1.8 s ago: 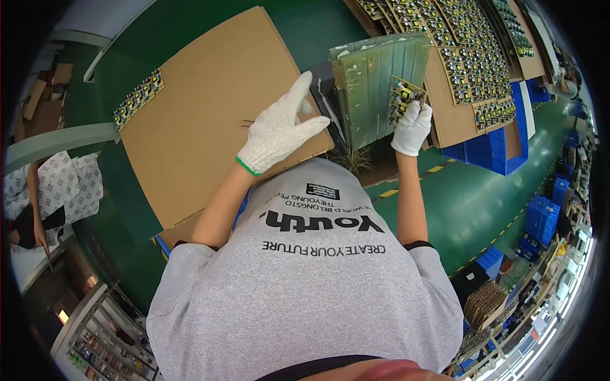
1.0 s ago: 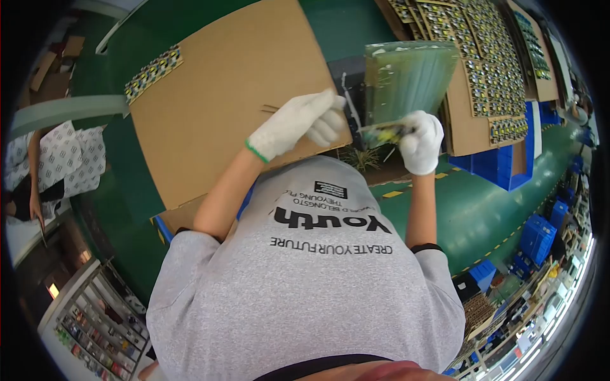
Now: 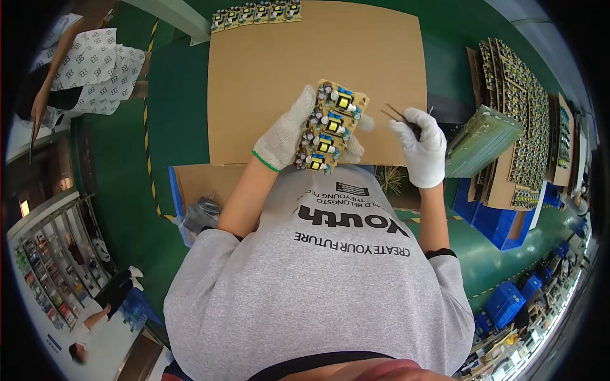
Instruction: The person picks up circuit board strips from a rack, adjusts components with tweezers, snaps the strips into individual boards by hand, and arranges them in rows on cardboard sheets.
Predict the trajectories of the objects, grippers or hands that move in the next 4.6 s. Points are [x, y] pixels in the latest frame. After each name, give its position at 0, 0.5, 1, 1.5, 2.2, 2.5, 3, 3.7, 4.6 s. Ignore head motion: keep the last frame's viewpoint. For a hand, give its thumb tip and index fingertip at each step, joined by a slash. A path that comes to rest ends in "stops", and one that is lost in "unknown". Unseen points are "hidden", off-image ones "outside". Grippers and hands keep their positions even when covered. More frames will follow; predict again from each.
circuit board strip: [331, 127] [326, 130] [328, 132] [336, 134] [340, 117] [337, 115] [340, 116] [336, 121] [333, 111]
metal tweezers: [400, 117] [384, 122] [385, 127] [395, 127] [389, 133] [393, 134] [387, 130] [380, 136] [374, 143]
left hand: [305, 84]/[356, 100] [303, 86]/[349, 102] [318, 93]/[356, 109] [326, 89]/[371, 111] [310, 66]/[363, 81] [303, 66]/[355, 77] [312, 66]/[364, 81] [323, 72]/[361, 93] [303, 64]/[353, 74]
right hand: [394, 119]/[407, 114] [387, 128]/[402, 126] [397, 139]/[396, 143] [400, 135]/[408, 145] [391, 141]/[399, 128] [391, 139]/[399, 127] [393, 137]/[399, 125] [384, 136]/[394, 145] [375, 152]/[385, 140]

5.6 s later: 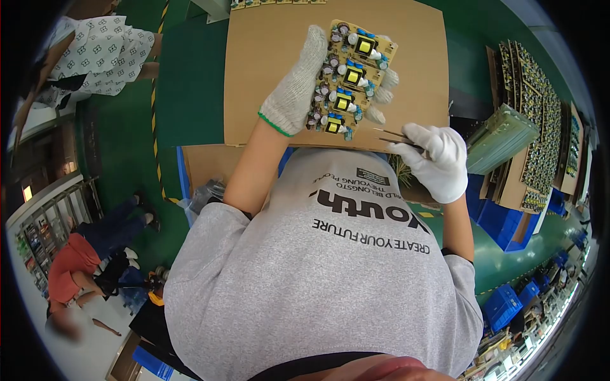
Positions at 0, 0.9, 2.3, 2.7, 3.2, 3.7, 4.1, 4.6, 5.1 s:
circuit board strip: [351, 81] [354, 88] [359, 68] [320, 51] [320, 52] [315, 48] [325, 31] stops
metal tweezers: [397, 138] [377, 137] [392, 105] stops
small circuit board: hidden hidden hidden [366, 48] [352, 9] outside stops
small circuit board: hidden hidden hidden hidden hidden hidden [364, 22] [355, 3] outside
left hand: [308, 26]/[383, 49] [324, 35]/[389, 60] [323, 34]/[358, 44] [294, 31]/[320, 29] [292, 30]/[322, 31] [290, 27]/[318, 27] [306, 9]/[328, 12] [294, 11]/[326, 11] [290, 9]/[326, 13]
right hand: [395, 145]/[410, 136] [377, 147]/[388, 134] [389, 36]/[382, 49] [360, 32]/[377, 26] [346, 25]/outside [325, 0]/outside [341, 0]/[348, 4] [350, 17]/outside [337, 4]/outside

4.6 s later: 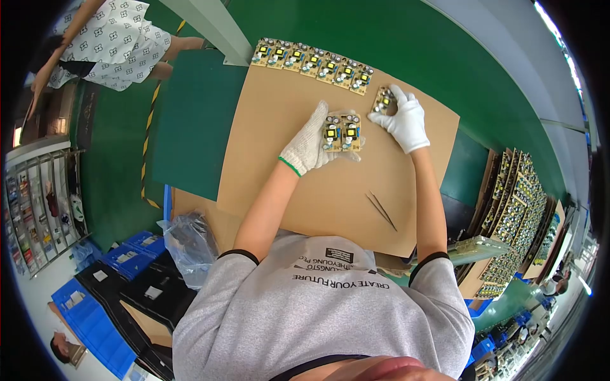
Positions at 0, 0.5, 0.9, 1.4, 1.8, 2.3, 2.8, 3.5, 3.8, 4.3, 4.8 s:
circuit board strip: [342, 132] [341, 133] [360, 133] [351, 124] [350, 127] [364, 133] [406, 100] stops
circuit board strip: hidden hidden hidden hidden hidden hidden hidden hidden hidden [497, 262] [477, 300]
small circuit board: [384, 101] [378, 85] stops
small circuit board: hidden hidden hidden [404, 117] [393, 93] stops
left hand: [321, 103]/[353, 113] [318, 101]/[352, 115] [344, 92]/[359, 110] [341, 91]/[364, 105] [345, 93]/[365, 104] [342, 90]/[370, 106] [345, 93]/[369, 111] [353, 98]/[369, 111] [355, 98]/[369, 110] [360, 102]/[371, 111] [397, 126]/[388, 119]
right hand: [373, 118]/[393, 87] [366, 99]/[388, 70] [375, 108]/[372, 108] [399, 116]/[422, 98] [380, 105]/[403, 79] [357, 155]/[371, 109] [396, 115]/[416, 87] [460, 239]/[480, 223] [496, 280]/[490, 283] [492, 259]/[486, 270] [484, 299]/[481, 291]

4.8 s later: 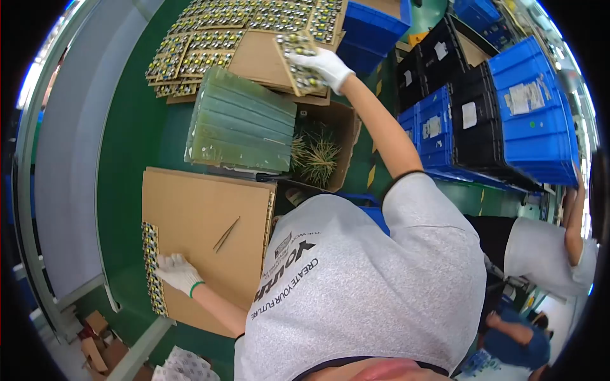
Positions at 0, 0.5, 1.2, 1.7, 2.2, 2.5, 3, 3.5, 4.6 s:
circuit board strip: [301, 64] [263, 113] [256, 108] [267, 118] [276, 173] [277, 125] [263, 105] [267, 102] [225, 321]
left hand: [153, 268]/[160, 255] [161, 251]/[169, 234] [177, 223]/[188, 209] [208, 196]/[210, 186] [279, 184]/[263, 162] [245, 192]/[201, 181] [229, 207]/[198, 202] [242, 208]/[214, 198] [203, 334]/[201, 301]
right hand: [289, 59]/[292, 60] [260, 124]/[269, 110] [243, 100]/[251, 94] [257, 108]/[262, 110] [272, 168]/[276, 137] [278, 142]/[283, 130] [264, 104]/[270, 105] [262, 92]/[265, 93] [217, 246]/[214, 238]

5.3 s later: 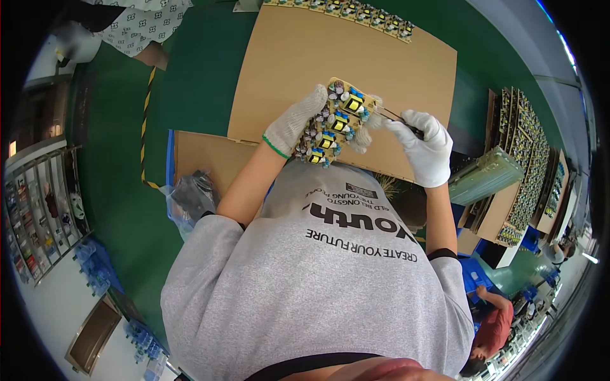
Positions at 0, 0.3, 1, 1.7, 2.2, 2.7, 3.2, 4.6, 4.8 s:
circuit board strip: [336, 123] [324, 124] [337, 109] [316, 66] [320, 33] [310, 7] [305, 12] stops
metal tweezers: [399, 120] [391, 117] [399, 125] [370, 93] [380, 62] [359, 62] [349, 58] [342, 84] [337, 82]
left hand: [317, 82]/[371, 101] [305, 85]/[360, 101] [322, 58]/[376, 89] [299, 17]/[354, 50] outside/[353, 20] outside outside outside outside
right hand: [389, 125]/[406, 122] [386, 123]/[403, 127] [394, 127]/[407, 130] [367, 93]/[385, 90] [374, 54]/[384, 65] [342, 47]/[357, 47] [336, 45]/[354, 49] [328, 71]/[340, 66] [327, 72]/[340, 66]

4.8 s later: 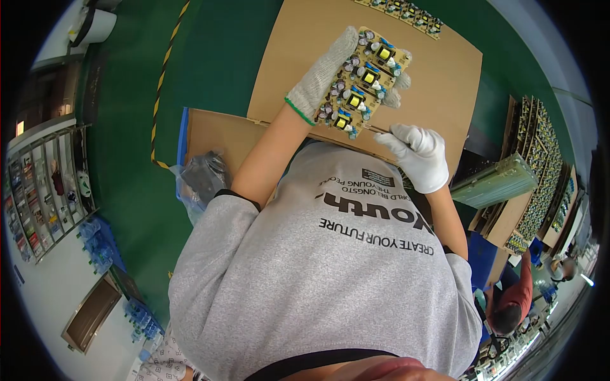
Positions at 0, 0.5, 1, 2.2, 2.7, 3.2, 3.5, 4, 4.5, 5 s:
circuit board strip: [363, 82] [374, 91] [368, 92] [406, 80] [417, 78] [428, 76] [432, 78] [414, 78] [419, 71] [313, 32]
metal tweezers: [384, 132] [389, 139] [409, 112] [422, 130] stops
small circuit board: hidden hidden hidden [458, 91] [467, 45] [476, 42] stops
small circuit board: hidden hidden hidden hidden hidden hidden [465, 98] [466, 91] [467, 83] [477, 104]
brown cardboard sheet: [417, 74] [417, 74] [417, 74] [417, 74] [417, 74] [417, 74] [417, 74] [437, 68] [444, 71] [429, 80]
left hand: [346, 27]/[403, 58] [374, 38]/[408, 69] [370, 42]/[408, 72] [393, 55]/[415, 65] unknown
right hand: [382, 140]/[395, 136] [391, 132]/[395, 145] [418, 102]/[426, 97] [449, 98]/[467, 78] [454, 56]/[468, 38] [466, 55]/[466, 53] [463, 68]/[455, 72] [457, 99]/[472, 77] [463, 91]/[479, 74] [470, 103]/[472, 101]

